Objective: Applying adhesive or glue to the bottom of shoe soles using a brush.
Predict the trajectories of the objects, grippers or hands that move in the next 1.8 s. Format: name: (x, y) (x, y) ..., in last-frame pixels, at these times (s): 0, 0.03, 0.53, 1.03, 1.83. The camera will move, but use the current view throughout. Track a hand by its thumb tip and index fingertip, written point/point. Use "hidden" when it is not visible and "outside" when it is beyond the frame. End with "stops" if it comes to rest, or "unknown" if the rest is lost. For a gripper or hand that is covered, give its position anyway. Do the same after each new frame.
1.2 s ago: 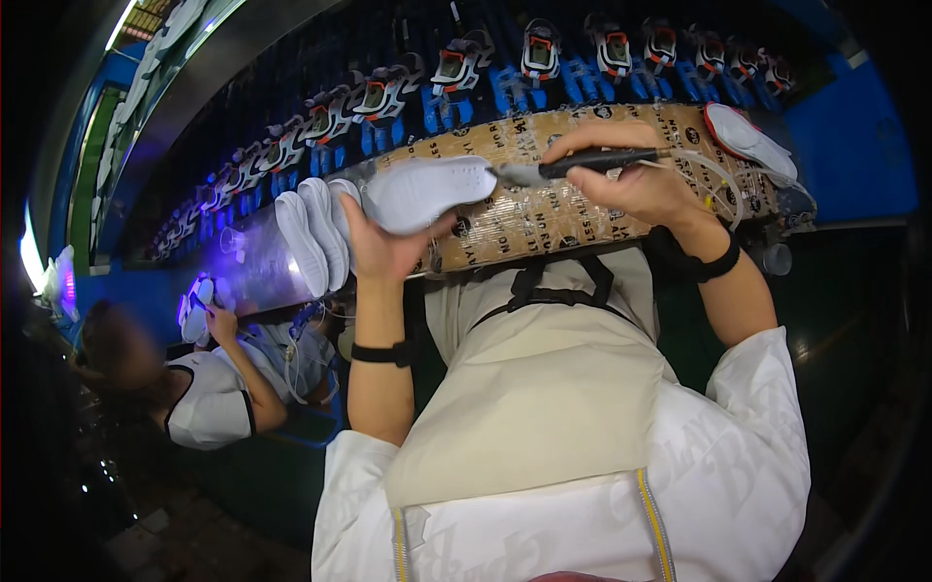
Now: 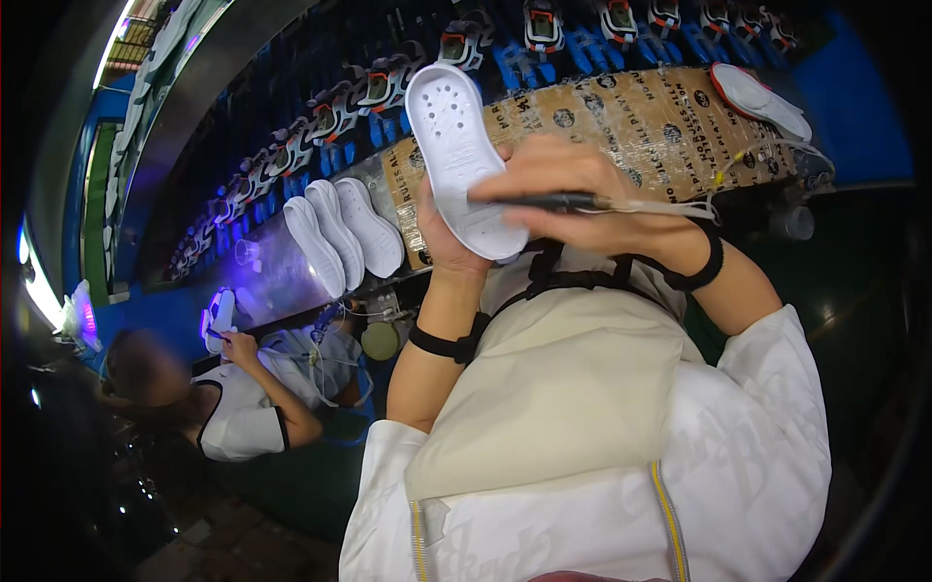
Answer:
white shoe sole: (462, 163) (465, 160) (415, 142) (436, 122) (214, 8)
black glue brush with tube: (536, 201) (525, 190) (553, 263) (572, 269) (579, 210)
left hand: (421, 174)/(471, 133) (417, 175)/(467, 133) (370, 157)/(435, 100) (369, 137)/(461, 94) (157, 61)/outside
right hand: (515, 222)/(484, 198) (515, 205)/(487, 178) (543, 288)/(508, 275) (554, 285)/(513, 270) (583, 234)/(554, 203)

